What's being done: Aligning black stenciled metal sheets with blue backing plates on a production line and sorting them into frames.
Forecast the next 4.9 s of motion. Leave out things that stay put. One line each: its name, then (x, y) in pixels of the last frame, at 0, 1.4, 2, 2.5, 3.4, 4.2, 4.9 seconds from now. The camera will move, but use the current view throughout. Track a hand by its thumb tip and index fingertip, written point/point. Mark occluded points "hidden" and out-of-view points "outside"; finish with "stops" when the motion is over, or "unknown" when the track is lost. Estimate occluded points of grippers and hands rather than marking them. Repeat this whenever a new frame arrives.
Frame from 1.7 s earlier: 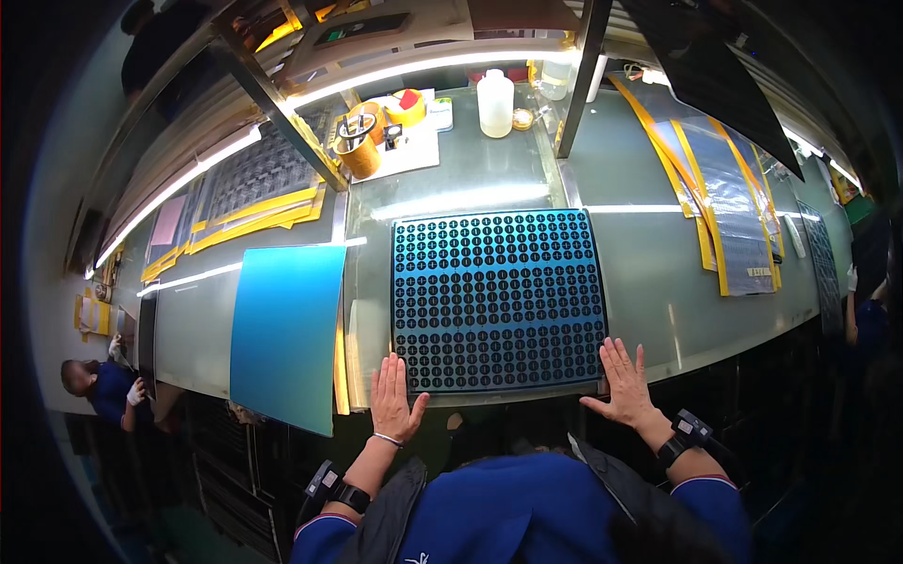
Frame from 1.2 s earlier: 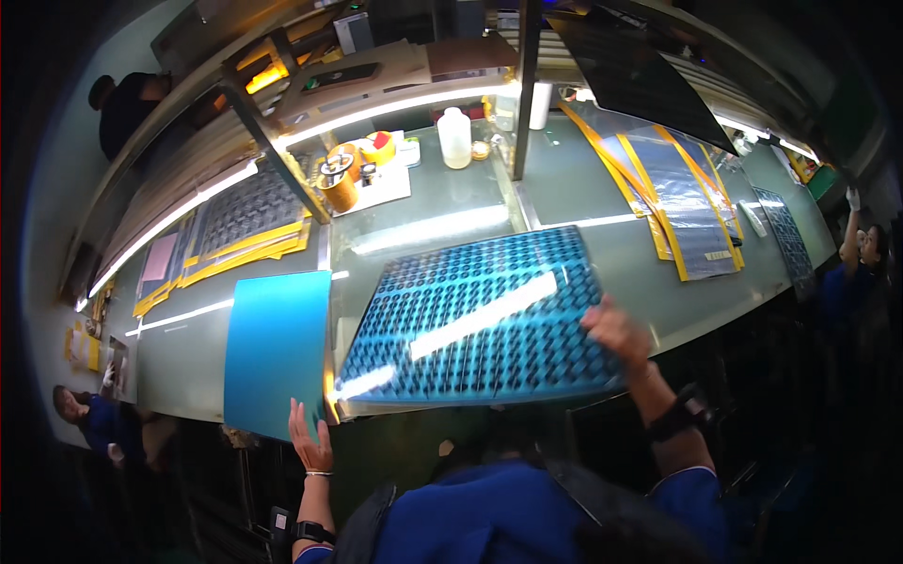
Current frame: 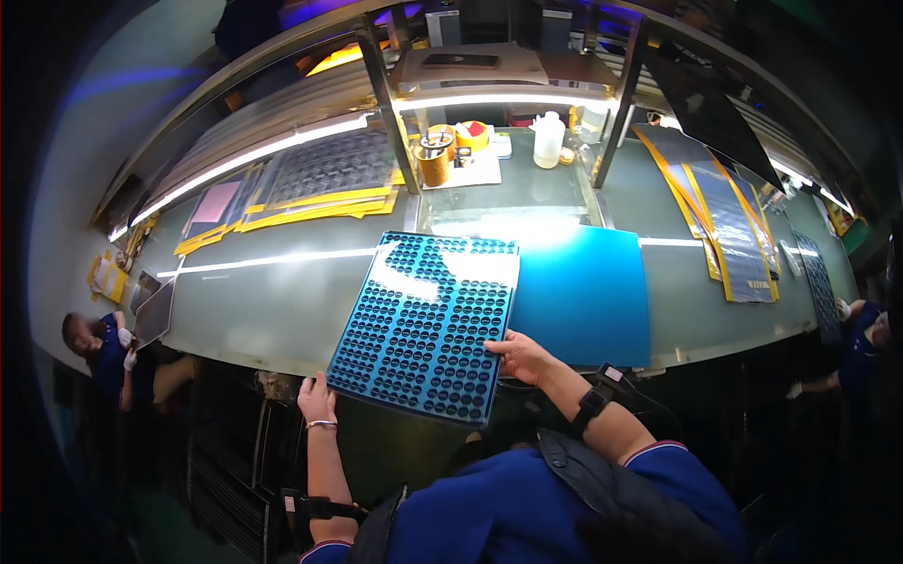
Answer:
black circle-pattern stencil sheet: (427, 324) (479, 240) (554, 298) (570, 312) (509, 247) (559, 365) (562, 286)
small blue backing plate: (427, 324) (693, 410) hidden outside outside hidden hidden
left hand: (317, 372)/(319, 368) (358, 297)/(367, 291) (550, 388)/(544, 371) (572, 410)/(567, 394) (533, 376)/(531, 359) (462, 420)/(441, 397) (473, 337)/(484, 316)
right hand: (487, 341)/(481, 336) (691, 468)/(701, 446) unknown

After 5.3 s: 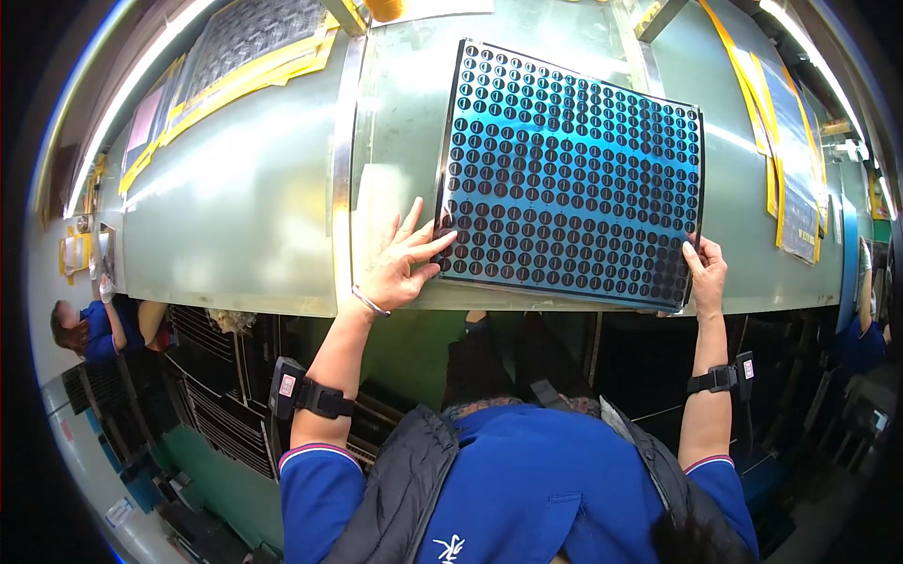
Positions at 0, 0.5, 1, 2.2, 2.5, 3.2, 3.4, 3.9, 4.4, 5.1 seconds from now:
black circle-pattern stencil sheet: (571, 180) (582, 175) (575, 189) (572, 185) (578, 191) (580, 185) (580, 185) (580, 185) (580, 185) (580, 198)
left hand: (434, 271)/(457, 234) (435, 270)/(463, 229) (422, 278)/(449, 239) (510, 204)/(501, 161) (501, 102)/(483, 71) (486, 93)/(470, 63) (478, 97)/(451, 64) (465, 112)/(433, 80) (463, 285)/(435, 239) (381, 246)/(382, 229)
right hand: (687, 245)/(689, 237) (693, 247)/(696, 238) (686, 147)/(687, 127) (674, 140)/(690, 127) (672, 143)/(690, 131) (665, 313)/(701, 251) (620, 320)/(621, 260) (679, 157)/(705, 143) (638, 339)/(665, 296) (682, 302)/(673, 291)

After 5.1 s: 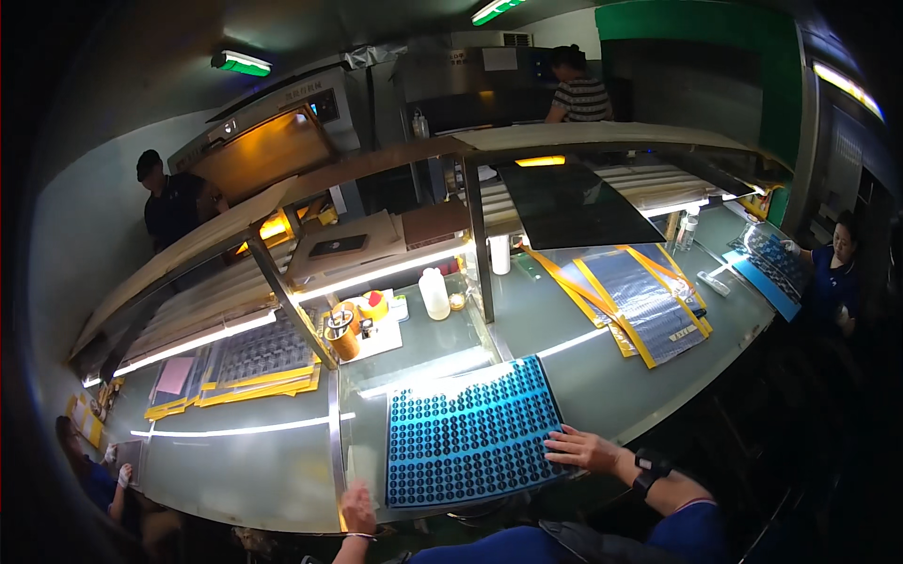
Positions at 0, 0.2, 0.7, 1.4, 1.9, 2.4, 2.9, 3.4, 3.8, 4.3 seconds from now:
black circle-pattern stencil sheet: (476, 437) (455, 384) (518, 97) (531, 133) hidden hidden hidden hidden hidden hidden
small blue backing plate: (476, 437) (455, 384) (518, 97) (531, 133) hidden hidden hidden hidden hidden hidden
long black grid-pattern stencil sheet: (571, 206) (571, 206) (571, 206) (575, 205) (604, 404) (454, 479) (291, 504) (297, 489) (307, 457) (307, 457)
long blue backing plate: hidden hidden hidden (576, 204) (598, 407) (442, 485) (288, 505) (297, 490) (307, 457) (307, 457)
left hand: (363, 490)/(363, 483) (314, 478)/(316, 473) (331, 511)/(335, 520) (380, 488)/(380, 483) (490, 504)/(505, 496) (400, 510)/(403, 513) (238, 550)/(236, 543) (301, 516)/(283, 501) (450, 489)/(443, 467) (453, 473)/(438, 456)
right hand: (567, 457)/(549, 454) (542, 375)/(523, 373) (587, 138)/(585, 142) (609, 234)/(609, 227) (664, 523)/(665, 509) outside outside outside (629, 523)/(631, 520) (650, 492)/(652, 494)

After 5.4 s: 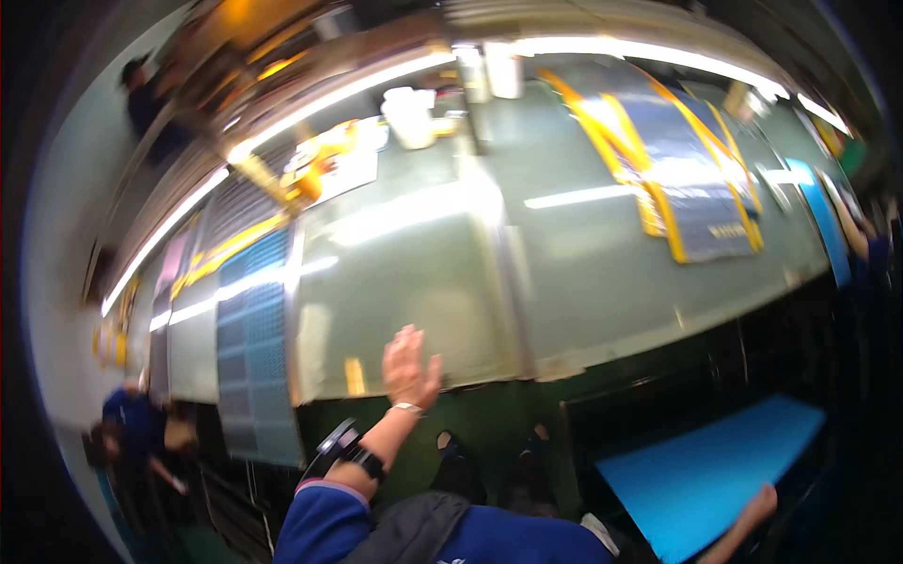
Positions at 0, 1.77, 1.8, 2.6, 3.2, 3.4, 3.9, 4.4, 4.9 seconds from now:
long black grid-pattern stencil sheet: (257, 345) (238, 333) (244, 336) (255, 341) stops
long blue backing plate: (257, 345) (246, 331) (252, 334) (248, 343) stops
long blue backing plate: (705, 472) (443, 319) (440, 319) (439, 328) (405, 334) (418, 329) (429, 322) (418, 355) (434, 309)
left hand: (435, 360)/(421, 333) (274, 456)/(275, 447) (277, 453)/(278, 446) (300, 435)/(315, 434) (296, 414)/(308, 408) (315, 421)/(318, 415) (310, 405)/(311, 402) (303, 367)/(294, 348) (332, 326)/(333, 345)
right hand: (768, 485)/(766, 486) (448, 386)/(448, 382) (447, 386)/(447, 382) (453, 390)/(451, 386) (438, 385)/(436, 377) (432, 400)/(430, 395) (460, 386)/(458, 389) (486, 405)/(484, 403) (460, 374)/(473, 334)

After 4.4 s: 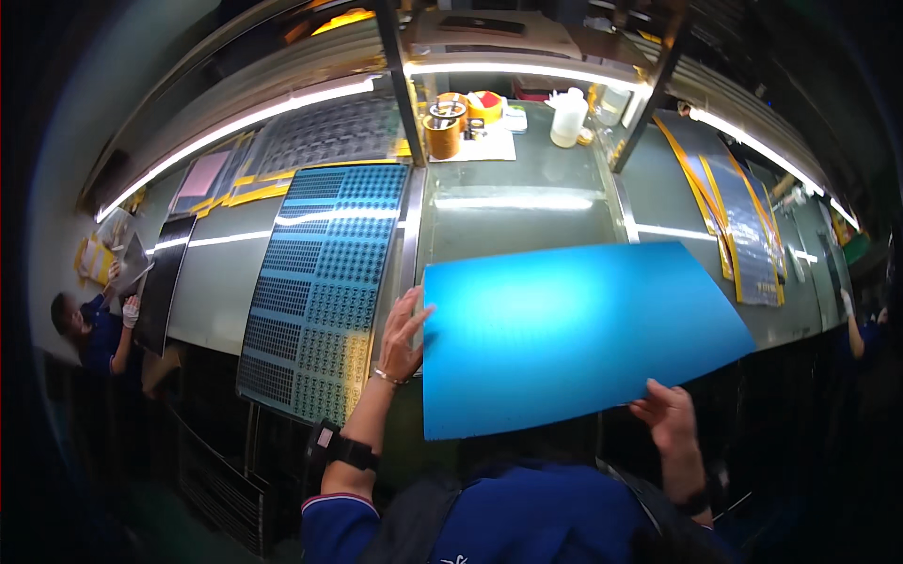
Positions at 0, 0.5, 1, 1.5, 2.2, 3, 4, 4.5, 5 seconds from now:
long black grid-pattern stencil sheet: (322, 286) (322, 286) (322, 286) (322, 286) (322, 286) (252, 256) (445, 370) (566, 278) (554, 283)
long blue backing plate: (578, 334) (561, 296) (561, 275) stops
left hand: (433, 329)/(430, 306) (448, 290)/(442, 311) (397, 417)/(363, 380) (367, 445)/(357, 420) (364, 434)/(361, 427) (366, 341)/(350, 324) (302, 424)/(304, 413) (434, 337)/(437, 304) (430, 348)/(448, 312)
right hand: (655, 380)/(650, 380) (587, 359)/(601, 326) (569, 302)/(569, 271) (381, 312)/(368, 296) (395, 339)/(367, 311) (259, 265)/(246, 267) (611, 406)/(606, 404) (712, 308)/(712, 302) (715, 309)/(715, 301)

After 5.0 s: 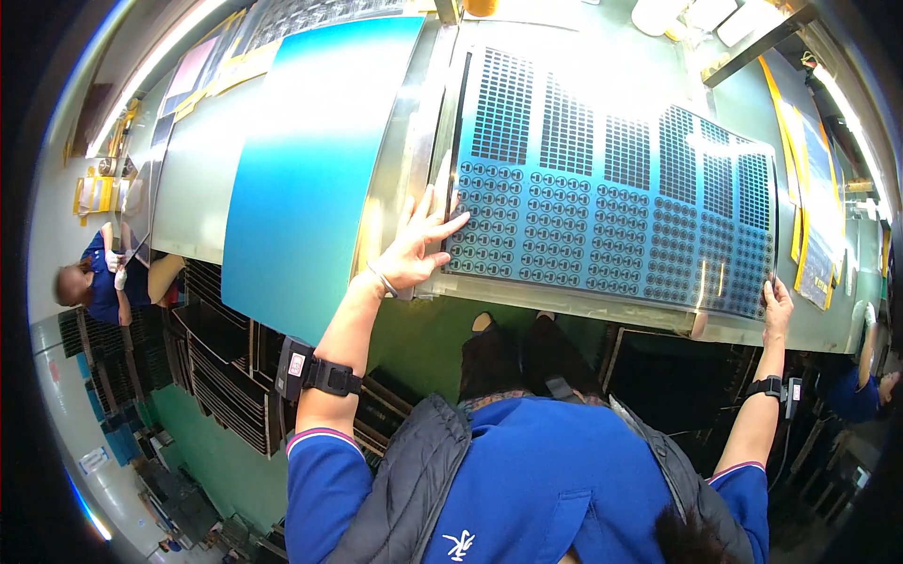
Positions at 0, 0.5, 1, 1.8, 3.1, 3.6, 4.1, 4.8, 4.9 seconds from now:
long black grid-pattern stencil sheet: (610, 195) (611, 192) (613, 187) (643, 194) (622, 192) (627, 189) (614, 190) (628, 195) (628, 195)
left hand: (446, 259)/(473, 216) (446, 258)/(473, 216) (445, 251)/(474, 212) (427, 267)/(449, 222) (461, 254)/(457, 226) (510, 104)/(486, 78) (510, 100)/(491, 79) (507, 98)/(485, 77) (512, 93)/(493, 72)
right hand: (768, 283)/(770, 273) (768, 285)/(771, 275) (772, 284)/(774, 273) (756, 178)/(756, 163) (749, 178)/(758, 169) (750, 178)/(759, 169) (749, 179)/(758, 169) (738, 322)/(759, 297) (744, 320)/(761, 298)

